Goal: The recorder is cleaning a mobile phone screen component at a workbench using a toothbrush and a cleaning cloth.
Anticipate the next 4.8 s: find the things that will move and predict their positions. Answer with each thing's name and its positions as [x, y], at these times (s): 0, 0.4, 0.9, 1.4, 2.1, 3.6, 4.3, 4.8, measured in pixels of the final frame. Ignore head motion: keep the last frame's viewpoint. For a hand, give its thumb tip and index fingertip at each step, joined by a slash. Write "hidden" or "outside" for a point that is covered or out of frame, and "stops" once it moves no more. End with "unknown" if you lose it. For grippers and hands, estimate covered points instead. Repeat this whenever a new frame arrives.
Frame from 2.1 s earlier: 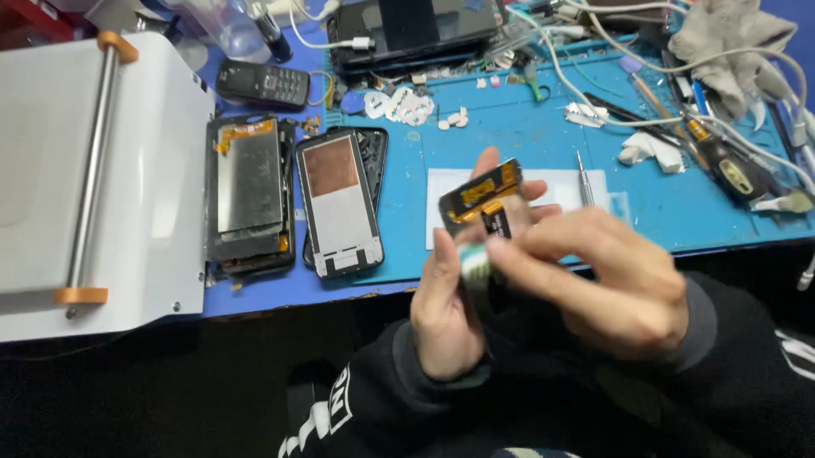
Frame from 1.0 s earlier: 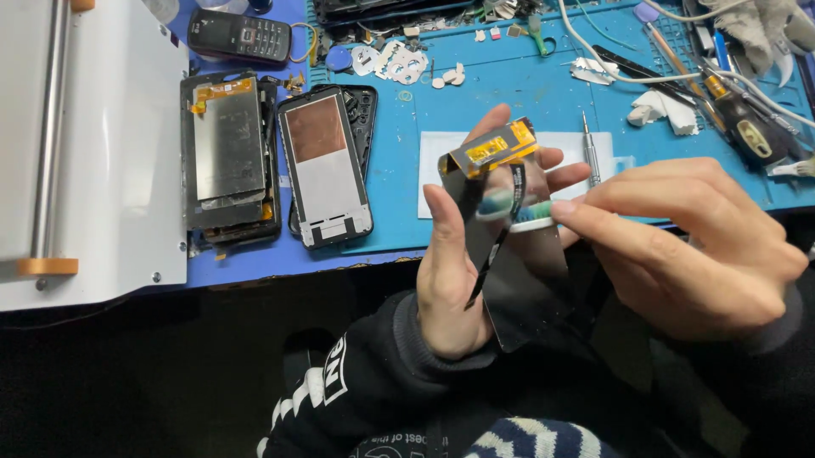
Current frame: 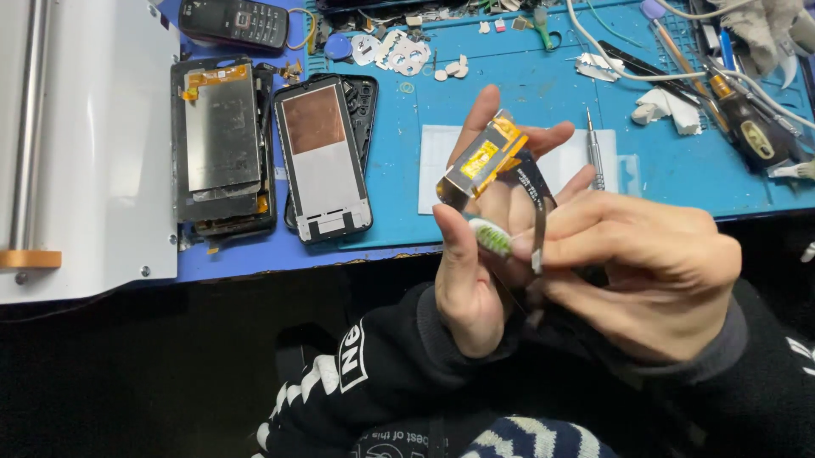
phone screen with orange flex cable: [499, 210] [479, 212] [482, 215] [485, 218] [451, 211] [426, 194] stops
short green and white toothbrush: [494, 238] [494, 244] [525, 215] [531, 236] [528, 223] [518, 286] [569, 237] [519, 339]
left hand: [424, 219]/[481, 109] [401, 230]/[468, 117] [401, 237]/[466, 132] [399, 240]/[466, 139] [348, 241]/[414, 142] [311, 223]/[368, 124] [320, 221]/[374, 134] [309, 218]/[366, 125]
right hand: [543, 282]/[546, 252] [538, 279]/[535, 249] [552, 254]/[551, 220] [550, 280]/[550, 248] [575, 255]/[567, 227] [577, 301]/[563, 275] [607, 249]/[609, 225] [565, 348]/[551, 329]

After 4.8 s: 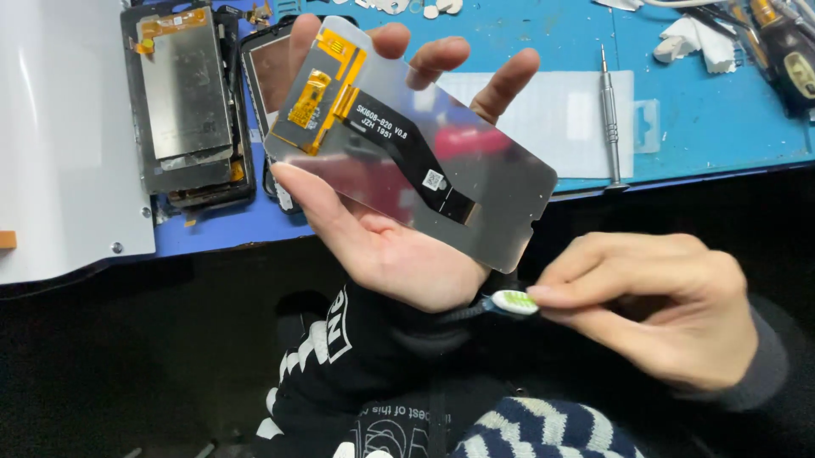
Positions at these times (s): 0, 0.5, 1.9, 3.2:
phone screen with orange flex cable: [410, 145] [403, 144] [266, 168] [246, 252]
short green and white toothbrush: [513, 303] [499, 310] [519, 239] [696, 73]
silver precision screwdriver: [610, 120] [610, 120] [610, 120] outside
left hand: [262, 182]/[322, 61] [255, 180]/[316, 58] [127, 250]/[162, 113] [119, 269]/[200, 194]
right hand: [563, 312]/[548, 294] [549, 328]/[531, 306] [569, 267]/[545, 237] outside

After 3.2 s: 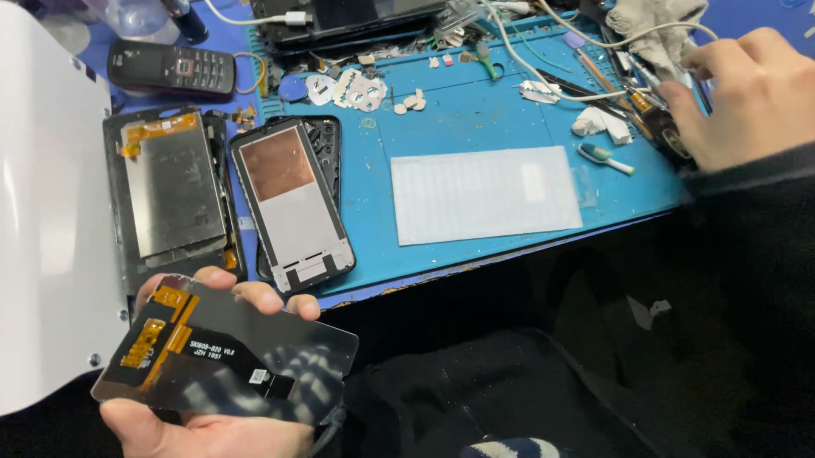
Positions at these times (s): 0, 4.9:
phone screen with orange flex cable: [227, 356] [138, 427]
gray cleaning cloth: [660, 32] [700, 162]
left hand: [87, 400]/[173, 299] outside
right hand: [653, 98]/[696, 82] [679, 158]/[644, 158]

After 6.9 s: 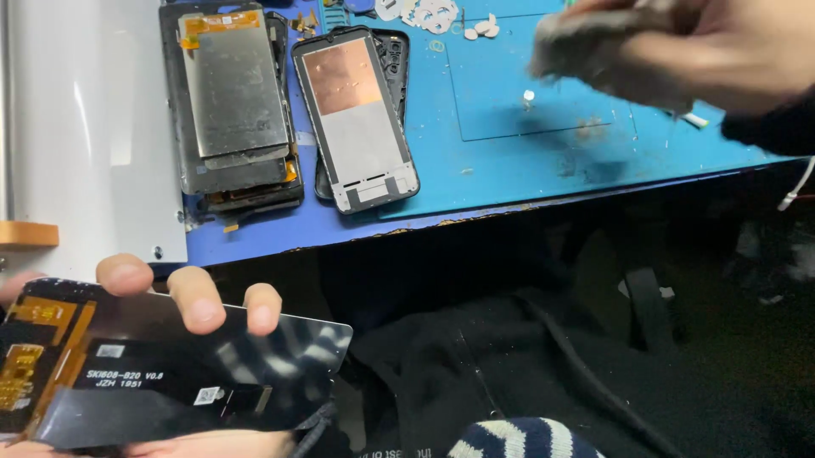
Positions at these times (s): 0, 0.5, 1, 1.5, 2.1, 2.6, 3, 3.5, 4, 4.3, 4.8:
phone screen with orange flex cable: hidden [187, 369] [177, 370] [169, 375] [180, 375] [181, 366] [188, 361] [184, 363] [225, 334] [218, 348] [227, 342]
gray cleaning cloth: [592, 48] [477, 144] [466, 106] [566, 169] [453, 108] [498, 122] [490, 113] [612, 208] [736, 277] [653, 231] [725, 277]
right hand: [589, 75]/[552, 55] [502, 146]/[476, 108] [502, 124]/[461, 92] [561, 122]/[535, 123] [503, 131]/[449, 112] [540, 132]/[487, 118] [575, 120]/[523, 102] [614, 160]/[592, 152] [728, 229]/[641, 210] [699, 227]/[652, 223] [702, 205]/[678, 206]

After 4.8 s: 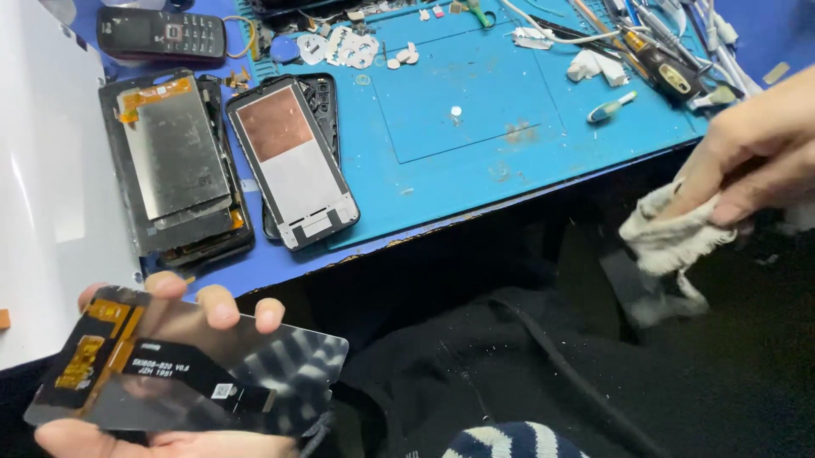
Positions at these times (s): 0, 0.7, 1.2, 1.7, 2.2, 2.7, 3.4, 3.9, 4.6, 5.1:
phone screen with orange flex cable: [186, 366] [178, 378] [171, 377] [167, 370] [169, 374] [147, 376] [144, 381] [134, 382] stops
short green and white toothbrush: [611, 107] [611, 107] [601, 44] [449, 28] stops
gray cleaning cloth: [675, 232] [743, 96] hidden hidden hidden hidden hidden hidden hidden hidden
bunch of small white discs: [402, 56] [402, 56] [402, 56] [402, 56] [398, 55] [398, 38] [394, 49] [419, 35] [410, 37] [402, 46]
left hand: [64, 434]/[115, 318] [38, 389]/[92, 330] [6, 444]/[85, 329] [21, 452]/[86, 331] [5, 457]/[91, 323] outside/[60, 319] outside/[40, 323] outside/[50, 338] outside/[49, 351] outside/[45, 336]
right hand: [641, 166]/[623, 171] [674, 83]/[690, 101] [587, 69]/[573, 46] [519, 38]/[507, 22] [435, 48]/[401, 34] [413, 41]/[402, 29] [404, 58]/[401, 41] [429, 39]/[419, 20] [421, 41]/[411, 28] [420, 47]/[402, 41]

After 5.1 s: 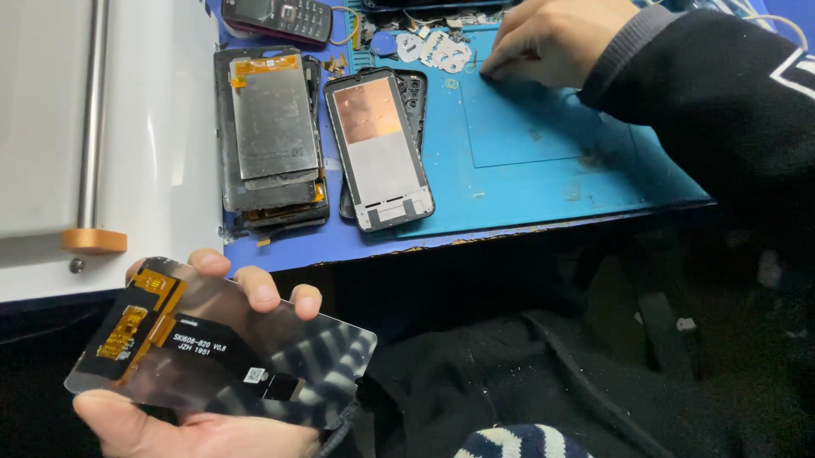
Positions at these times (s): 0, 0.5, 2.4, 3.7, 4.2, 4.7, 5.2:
phone screen with orange flex cable: [220, 346] [221, 355] [388, 307] [231, 313] [271, 323] [267, 314] [265, 322]
bunch of small white discs: [492, 74] [520, 56] hidden hidden hidden hidden hidden
left hand: [63, 408]/[158, 284] [73, 421]/[162, 308] [289, 216]/[327, 215] [151, 289]/[190, 235] [202, 277]/[236, 247] [199, 276]/[229, 252] [198, 279]/[230, 255]
right hand: [509, 78]/[492, 69] [535, 82]/[524, 62] [697, 368]/[701, 370] [674, 7]/[665, 13] [680, 160]/[700, 142] [769, 63]/[782, 59] [733, 126]/[745, 97]

